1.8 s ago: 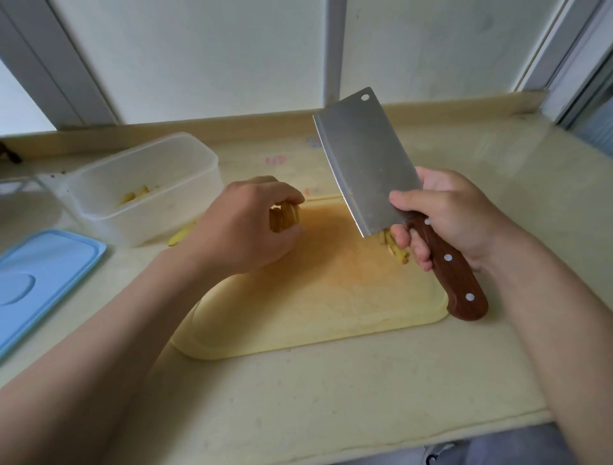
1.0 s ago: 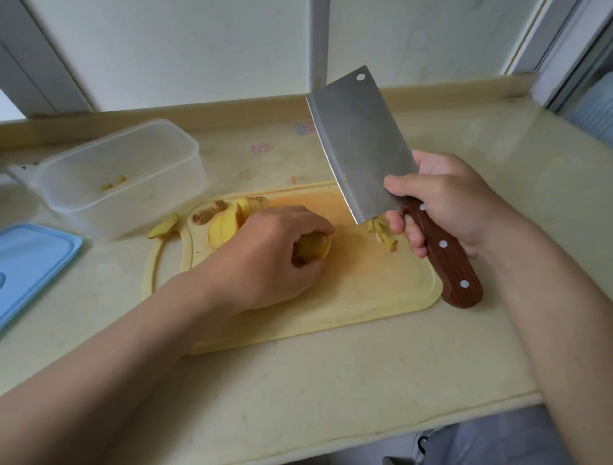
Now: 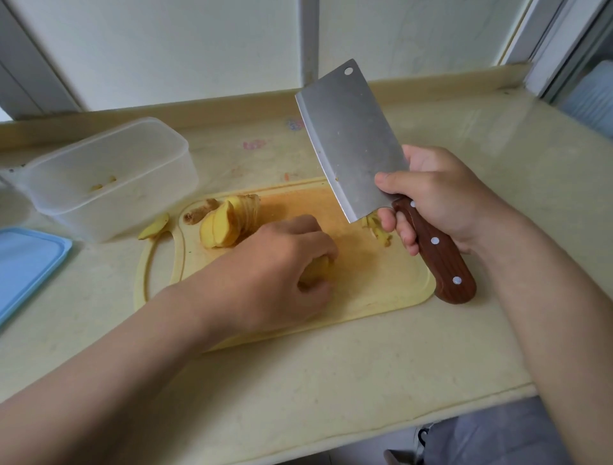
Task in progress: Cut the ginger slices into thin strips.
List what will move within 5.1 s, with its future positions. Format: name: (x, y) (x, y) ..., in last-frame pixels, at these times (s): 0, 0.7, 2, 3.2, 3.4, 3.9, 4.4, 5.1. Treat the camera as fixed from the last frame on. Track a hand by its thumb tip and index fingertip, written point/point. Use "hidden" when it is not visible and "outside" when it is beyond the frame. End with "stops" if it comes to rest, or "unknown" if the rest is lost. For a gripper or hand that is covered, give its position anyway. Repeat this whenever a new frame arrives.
steel cleaver with wooden handle: (367, 162) (366, 162) (378, 157) (377, 158) (379, 157) (377, 160) (374, 164) (362, 178)
round ginger slice: (318, 271) hidden hidden (341, 274) stops
small ginger end piece: hidden hidden hidden (325, 233) (335, 218) (333, 216) (326, 216) (171, 205)
left hand: (324, 286)/(333, 263) (312, 245)/(310, 213) (349, 279)/(345, 256) (310, 233)/(318, 226) (321, 222)/(323, 219) (323, 223)/(318, 207) (316, 217)/(307, 202) (162, 202)/(167, 193)
right hand: (374, 177)/(360, 176) (373, 177)/(361, 177) (385, 172)/(373, 172) (385, 176)/(377, 176) (386, 176)/(377, 176) (384, 179)/(374, 178) (381, 181)/(372, 178) (365, 192)/(353, 192)

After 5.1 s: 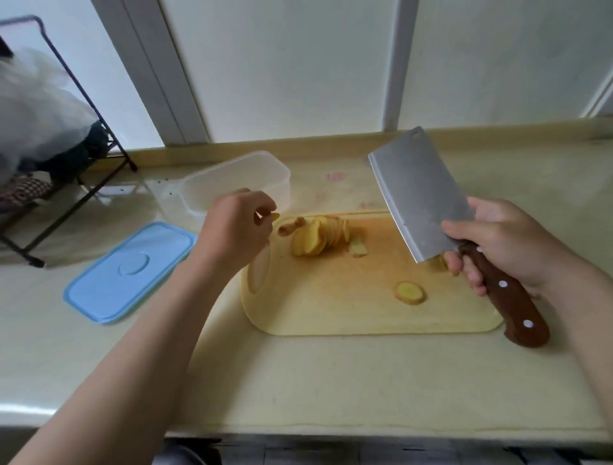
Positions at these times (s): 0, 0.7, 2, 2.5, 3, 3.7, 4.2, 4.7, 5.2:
steel cleaver with wooden handle: (436, 212) (453, 206) (456, 251) (426, 242) (438, 246) (435, 237) (424, 228) (424, 246) (432, 242)
round ginger slice: (410, 292) (410, 292) (420, 275) stops
left hand: (268, 215)/(272, 208) (399, 301)/(403, 287) (405, 292)/(411, 280) (408, 294)/(409, 280) (403, 298)/(405, 287) stops
right hand: (438, 224)/(427, 223) (456, 221)/(443, 218) (477, 273)/(444, 192) (442, 254)/(401, 186) (460, 266)/(422, 190) (459, 262)/(428, 184) (446, 247)/(409, 175) (444, 255)/(394, 191) (459, 262)/(421, 187)

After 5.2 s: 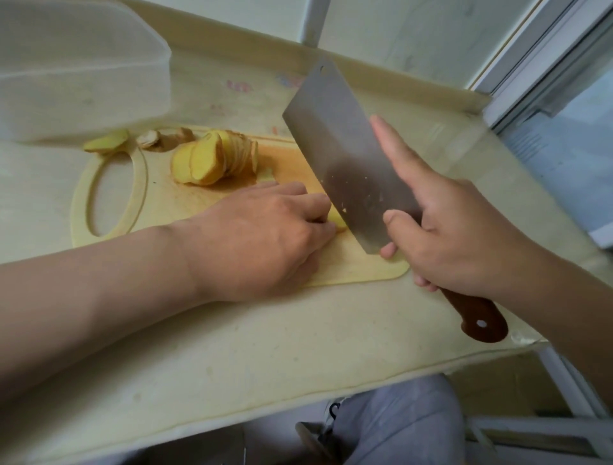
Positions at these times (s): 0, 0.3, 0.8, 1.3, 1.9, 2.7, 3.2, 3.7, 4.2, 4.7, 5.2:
steel cleaver with wooden handle: (367, 178) (349, 182) (365, 169) (352, 167) (343, 180) (351, 183) (343, 181) (372, 167) (365, 172) (396, 162) (395, 168)
round ginger slice: (336, 221) (334, 223) (334, 218) (329, 218) (325, 220) (321, 217) (321, 220) (327, 218) hidden hidden hidden
oval ginger slice: (255, 156) (255, 156) (255, 156) (255, 156) (255, 156) (255, 156) (255, 156) (255, 156) (258, 166) (261, 176) (264, 185)
left hand: (323, 247)/(320, 233) (325, 244)/(321, 230) (321, 244)/(317, 231) (322, 243)/(318, 230) (325, 239)/(322, 230) (320, 239)/(313, 235) (323, 240)/(317, 233) (315, 218)/(286, 230) (301, 192)/(275, 205) (281, 181)/(272, 166) (271, 181)/(265, 181)
right hand: (388, 205)/(369, 100) (366, 196)/(327, 103) (381, 203)/(376, 90) (373, 193)/(348, 91) (364, 195)/(324, 101) (373, 201)/(340, 104) (367, 199)/(328, 104) (396, 192)/(383, 84) (392, 185)/(363, 107) (401, 189)/(421, 98) (401, 196)/(434, 95)

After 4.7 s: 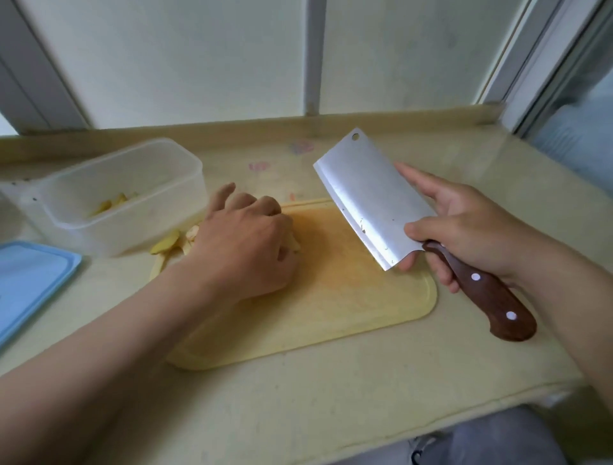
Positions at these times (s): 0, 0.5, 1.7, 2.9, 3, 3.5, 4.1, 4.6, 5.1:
steel cleaver with wooden handle: (393, 213) (392, 219) (395, 238) (369, 248) (368, 248) (349, 226) (334, 231) (350, 249) (358, 232)
oval ginger slice: (282, 244) (286, 250) (319, 293) (346, 278) stops
left hand: (299, 244)/(292, 231) (291, 247)/(288, 245) (308, 304)/(324, 288) (338, 296)/(329, 291) (338, 296)/(329, 291) (335, 295)/(323, 294) stops
right hand: (407, 232)/(394, 163) (409, 238)/(404, 159) (417, 258)/(391, 172) (392, 261)/(348, 184) (390, 261)/(346, 184) (372, 243)/(333, 165) (363, 241)/(312, 170) (375, 259)/(325, 190) (383, 257)/(351, 175)

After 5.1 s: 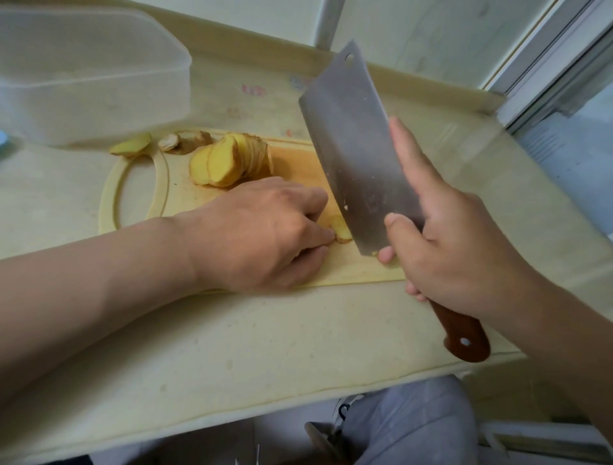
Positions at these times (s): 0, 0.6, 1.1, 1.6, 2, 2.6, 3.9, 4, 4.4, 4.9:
steel cleaver with wooden handle: (374, 175) (356, 165) (345, 187) (363, 185) (346, 192) (343, 177) (383, 162) (388, 152) (391, 157) (392, 182)
oval ginger slice: (341, 229) (334, 226) (332, 232) (334, 229) (332, 234) (319, 215) hidden hidden hidden hidden
oval ginger slice: (269, 160) (269, 160) (269, 160) (269, 160) (269, 160) (269, 160) (269, 160) (269, 160) (287, 154) (339, 233)
left hand: (331, 242)/(314, 243) (329, 243)/(310, 245) (328, 244)/(307, 245) (327, 242)/(307, 246) (322, 234)/(290, 243) (320, 230)/(294, 239) (280, 179)/(280, 127) (280, 175)/(282, 133) (295, 170)/(295, 136) (327, 245)/(317, 235)
right hand: (390, 209)/(387, 102) (375, 197)/(367, 88) (368, 202)/(328, 110) (387, 213)/(369, 104) (368, 208)/(330, 115) (370, 194)/(336, 102) (402, 176)/(383, 90) (408, 173)/(393, 83) (410, 177)/(398, 81) (410, 200)/(396, 101)

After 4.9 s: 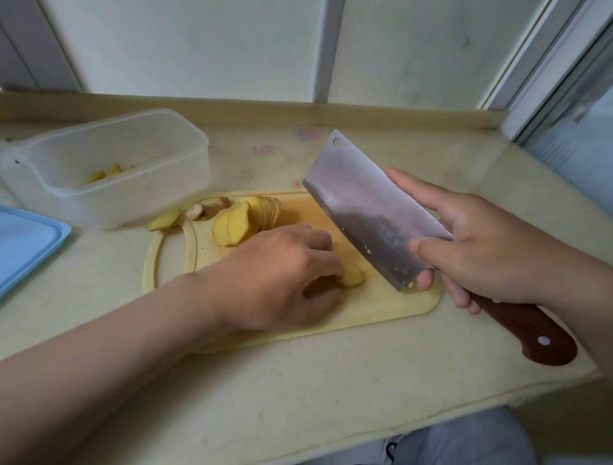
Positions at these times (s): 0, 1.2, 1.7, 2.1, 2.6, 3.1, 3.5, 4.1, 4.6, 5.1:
steel cleaver with wooden handle: (393, 225) (358, 225) (368, 233) (365, 217) (342, 220) (357, 232) (357, 212) (330, 217) (348, 219) (353, 223)
oval ginger slice: (351, 276) (347, 268) (347, 267) (346, 268) (346, 269) (345, 271) (345, 268) stops
left hand: (341, 290)/(331, 279) (343, 281)/(327, 283) (343, 280)/(326, 283) (342, 280)/(324, 286) (337, 287)/(325, 282) (335, 289)/(325, 282) (332, 289)/(325, 284) (331, 293)/(320, 285) stops
right hand: (413, 239)/(385, 155) (376, 235)/(334, 162) (391, 246)/(352, 169) (385, 241)/(363, 154) (369, 230)/(321, 158) (384, 247)/(340, 172) (380, 236)/(358, 148) (362, 229)/(311, 156) (379, 248)/(347, 162) (381, 247)/(350, 162)

